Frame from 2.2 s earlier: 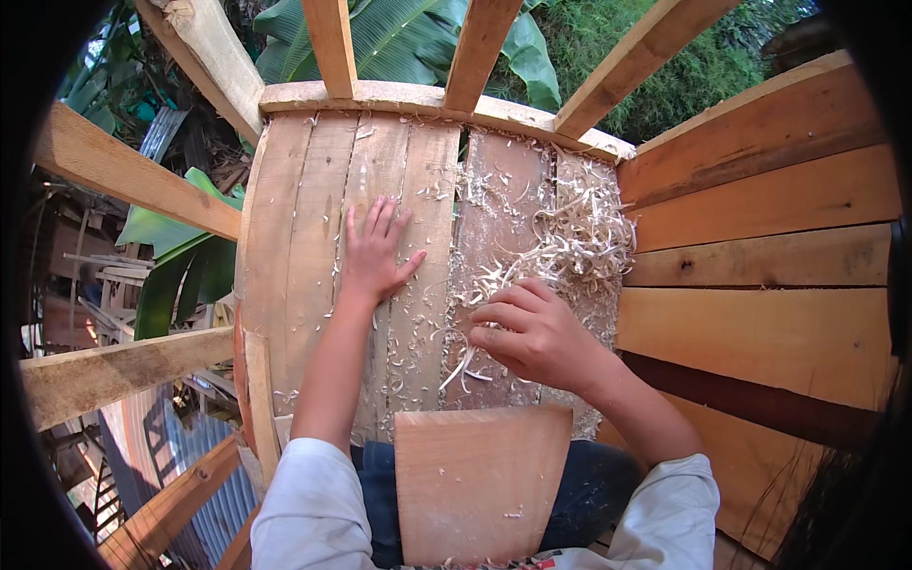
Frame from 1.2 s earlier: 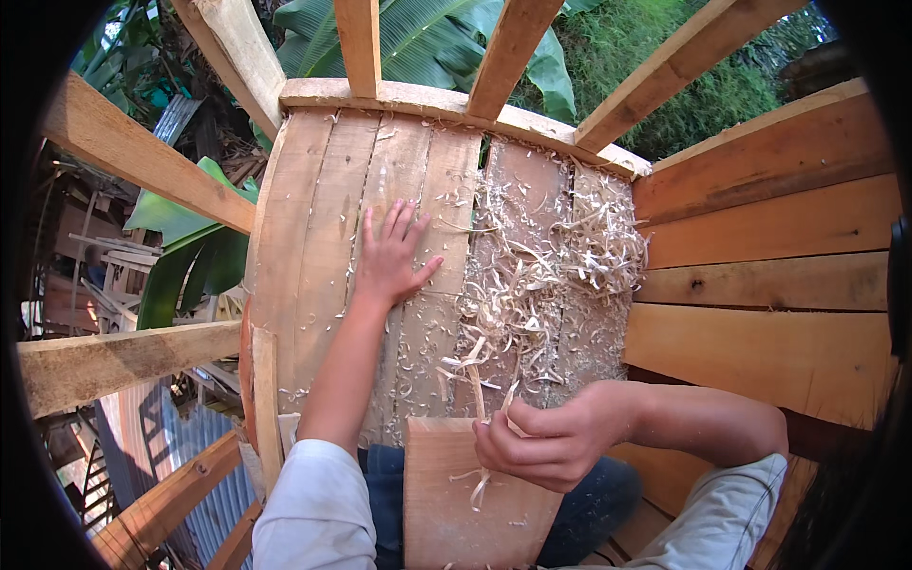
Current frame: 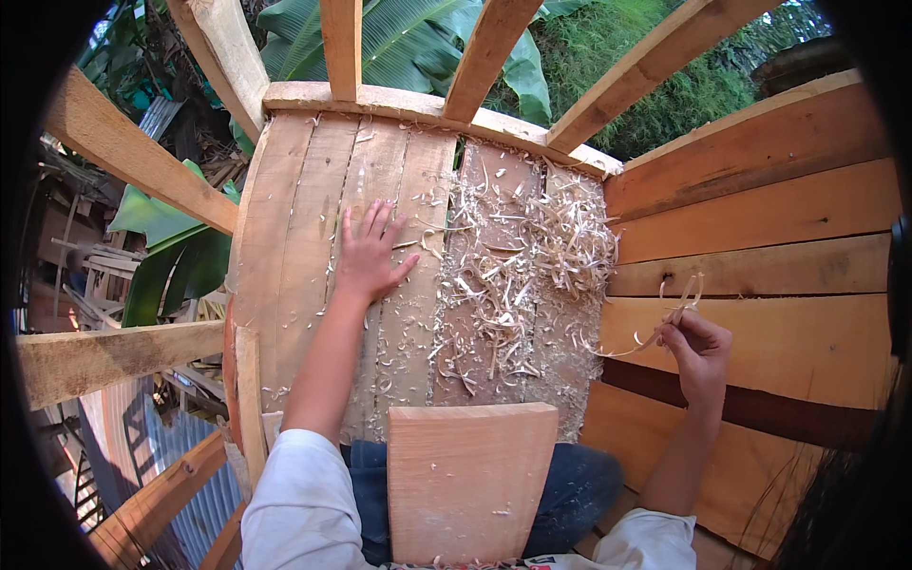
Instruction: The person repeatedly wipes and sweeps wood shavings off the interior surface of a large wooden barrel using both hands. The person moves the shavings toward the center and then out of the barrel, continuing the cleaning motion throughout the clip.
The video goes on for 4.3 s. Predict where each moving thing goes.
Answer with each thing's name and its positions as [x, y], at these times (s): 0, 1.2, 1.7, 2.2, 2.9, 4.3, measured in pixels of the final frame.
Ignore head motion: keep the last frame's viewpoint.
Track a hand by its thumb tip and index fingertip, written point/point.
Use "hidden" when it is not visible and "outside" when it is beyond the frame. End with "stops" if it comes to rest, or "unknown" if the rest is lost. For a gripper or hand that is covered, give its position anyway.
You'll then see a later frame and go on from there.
pale curly wood shavings: [524, 268] [523, 273] [542, 307] [535, 291] [526, 310] [529, 310]
right hand: [663, 329]/[660, 326] [540, 276]/[571, 241] [596, 355]/[602, 331] [443, 214]/[468, 183] [505, 278]/[517, 248] [492, 279]/[506, 249]

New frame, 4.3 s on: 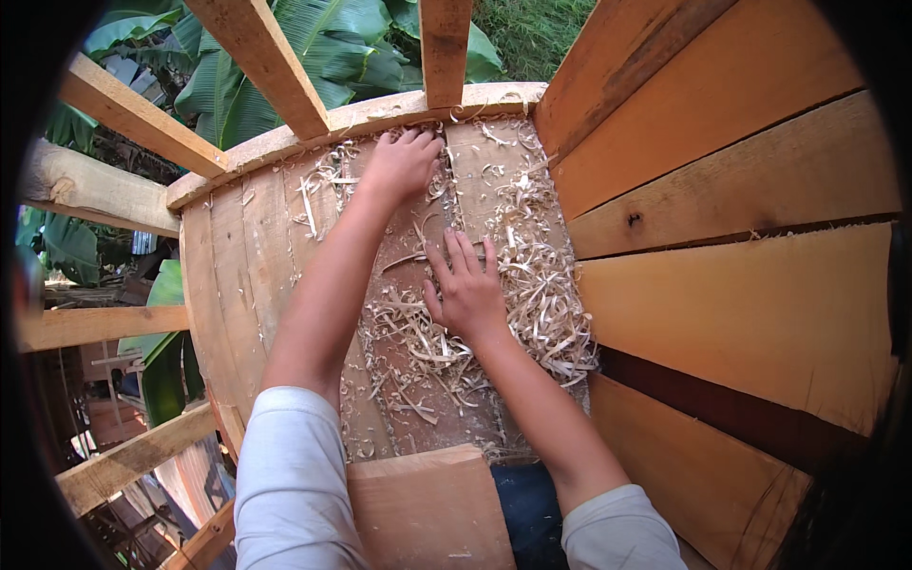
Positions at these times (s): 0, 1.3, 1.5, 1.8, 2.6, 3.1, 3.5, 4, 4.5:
pale curly wood shavings: [499, 299] [443, 308] [432, 302] [426, 291] [419, 291] [441, 302] [463, 309] [483, 313] [475, 319]
left hand: [434, 163]/[437, 140] [303, 265]/[287, 236] [309, 259]/[292, 229] [310, 260]/[292, 230] [310, 259]/[292, 230] [336, 251]/[319, 212] [343, 186]/[335, 164] [340, 172]/[335, 154] [342, 185]/[335, 173]
right hand: [430, 285]/[434, 245] [368, 210]/[375, 184] [373, 238]/[364, 221] [390, 201]/[377, 164] [365, 190]/[337, 138] [396, 226]/[396, 174] [414, 261]/[425, 214] [411, 255]/[420, 217] [406, 254]/[415, 216]

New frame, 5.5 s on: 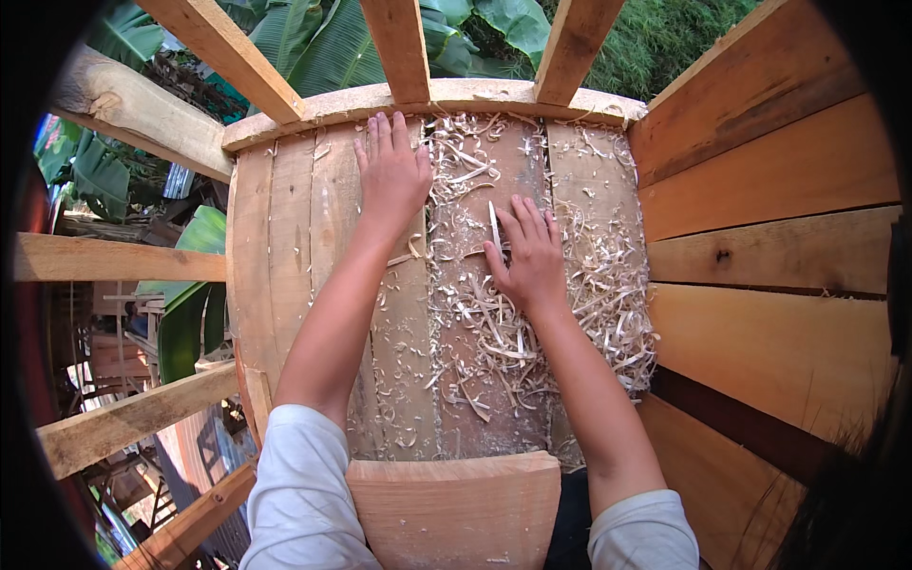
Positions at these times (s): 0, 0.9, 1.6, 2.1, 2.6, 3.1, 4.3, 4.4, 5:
pale curly wood shavings: [539, 313] [537, 314] [536, 314] [534, 316] [520, 302] [513, 308] [510, 312] stops
left hand: [423, 149]/[397, 117] [432, 172]/[425, 146] [458, 156]/[448, 125] [436, 162]/[427, 135] [423, 174]/[410, 138] [428, 162]/[408, 136] [415, 167]/[426, 137] [414, 164]/[423, 132] [417, 166]/[420, 131]
right hand: [490, 243]/[503, 208] [490, 242]/[505, 208] [489, 242]/[502, 208] [490, 242]/[503, 209] [489, 173]/[513, 144] [474, 207]/[472, 170] [455, 162]/[445, 137] [454, 166]/[446, 142] [459, 149]/[450, 97]

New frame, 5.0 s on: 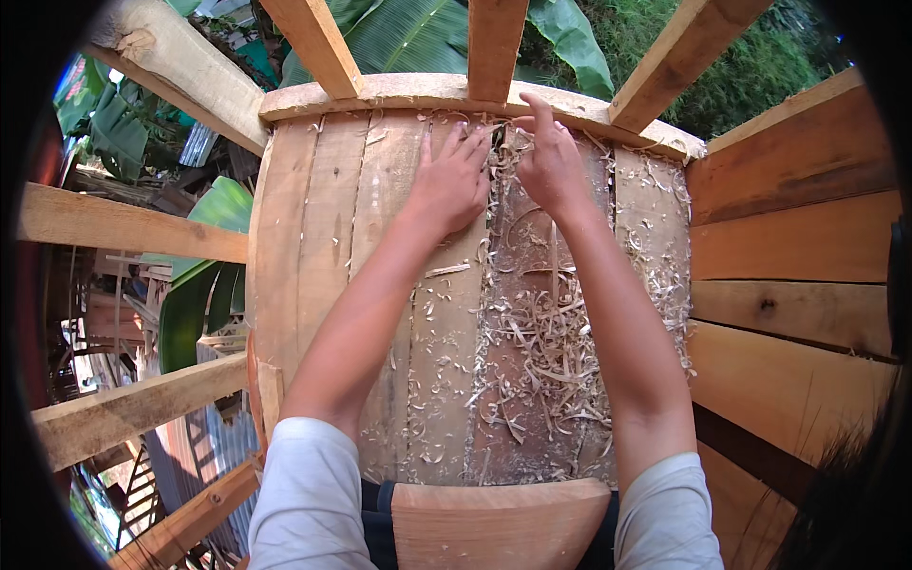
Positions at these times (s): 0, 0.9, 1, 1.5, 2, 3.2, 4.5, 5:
pale curly wood shavings: [553, 335] [555, 335] [554, 333] [554, 336] [552, 335] [554, 338] [615, 350] [616, 331]
left hand: [480, 168]/[486, 131] [491, 175]/[503, 139] [491, 163]/[502, 128] [484, 172]/[495, 144] [493, 181]/[494, 151] [493, 189]/[492, 167] [538, 285]/[568, 249] [529, 266]/[549, 241]
right hand: [525, 158]/[525, 102] [545, 170]/[562, 108] [531, 178]/[545, 114] [529, 149]/[548, 100] [538, 172]/[550, 115] [509, 194]/[500, 133] [606, 352]/[623, 311] [601, 346]/[616, 308]

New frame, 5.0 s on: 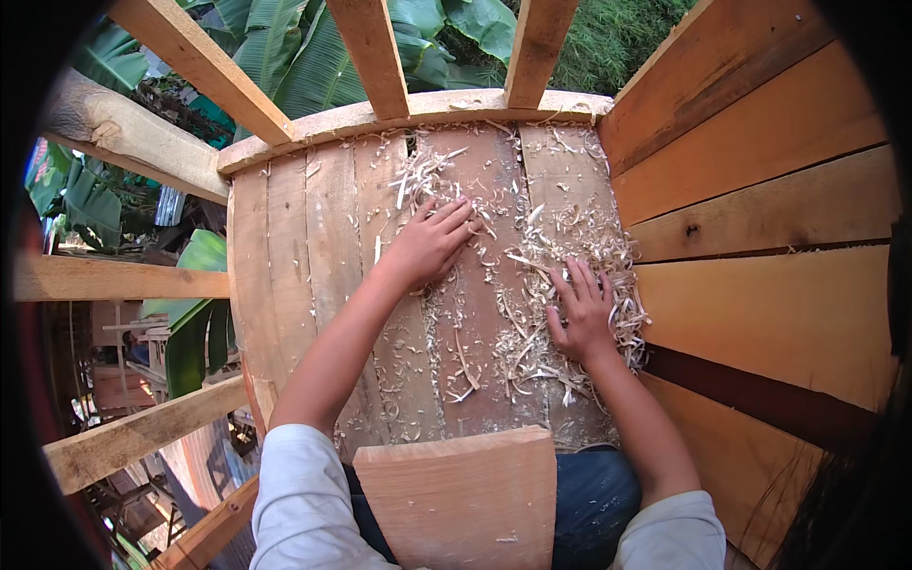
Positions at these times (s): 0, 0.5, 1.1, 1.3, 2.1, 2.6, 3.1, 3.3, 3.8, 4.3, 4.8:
left hand: [465, 251]/[478, 225] [406, 177]/[403, 160] [402, 171]/[392, 169] [390, 164]/[384, 163] [417, 165]/[411, 147] [438, 182]/[423, 139] [425, 205]/[409, 171] [416, 181]/[405, 149] [433, 218]/[398, 183] [431, 222]/[404, 191] [430, 172]/[419, 156]

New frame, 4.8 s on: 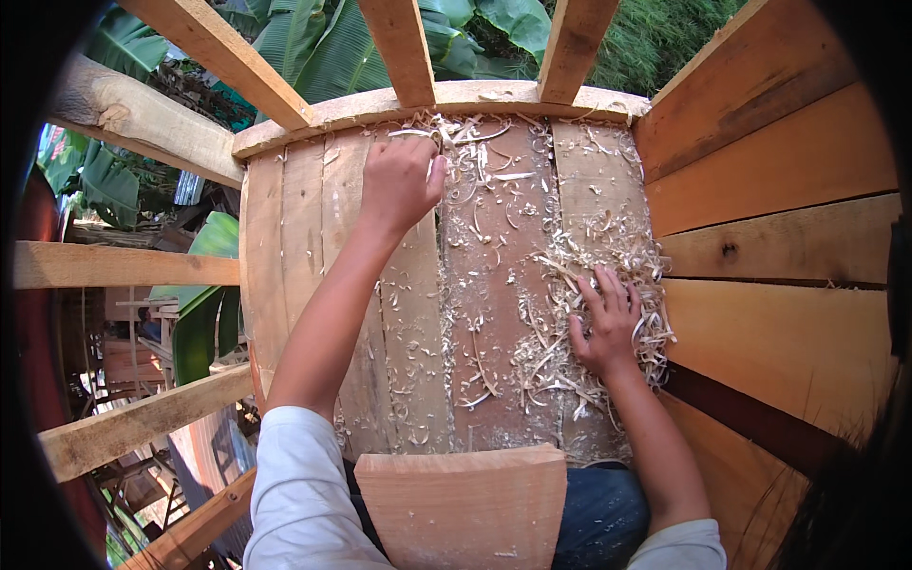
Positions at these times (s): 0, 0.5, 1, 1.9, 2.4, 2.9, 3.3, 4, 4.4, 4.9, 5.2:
pale curly wood shavings: [581, 306] [579, 308] [582, 306] [581, 308] [582, 308] [580, 308] [582, 311] [555, 315] [546, 329] [549, 338] [549, 343]
left hand: [448, 163]/[436, 147] [434, 163]/[428, 149] [429, 154]/[424, 138] [435, 167]/[432, 156] [435, 153]/[426, 136] [434, 166]/[426, 147] [441, 174]/[433, 158] [450, 216]/[440, 181] [456, 208]/[436, 160] [456, 200]/[444, 162] [449, 190]/[438, 164]

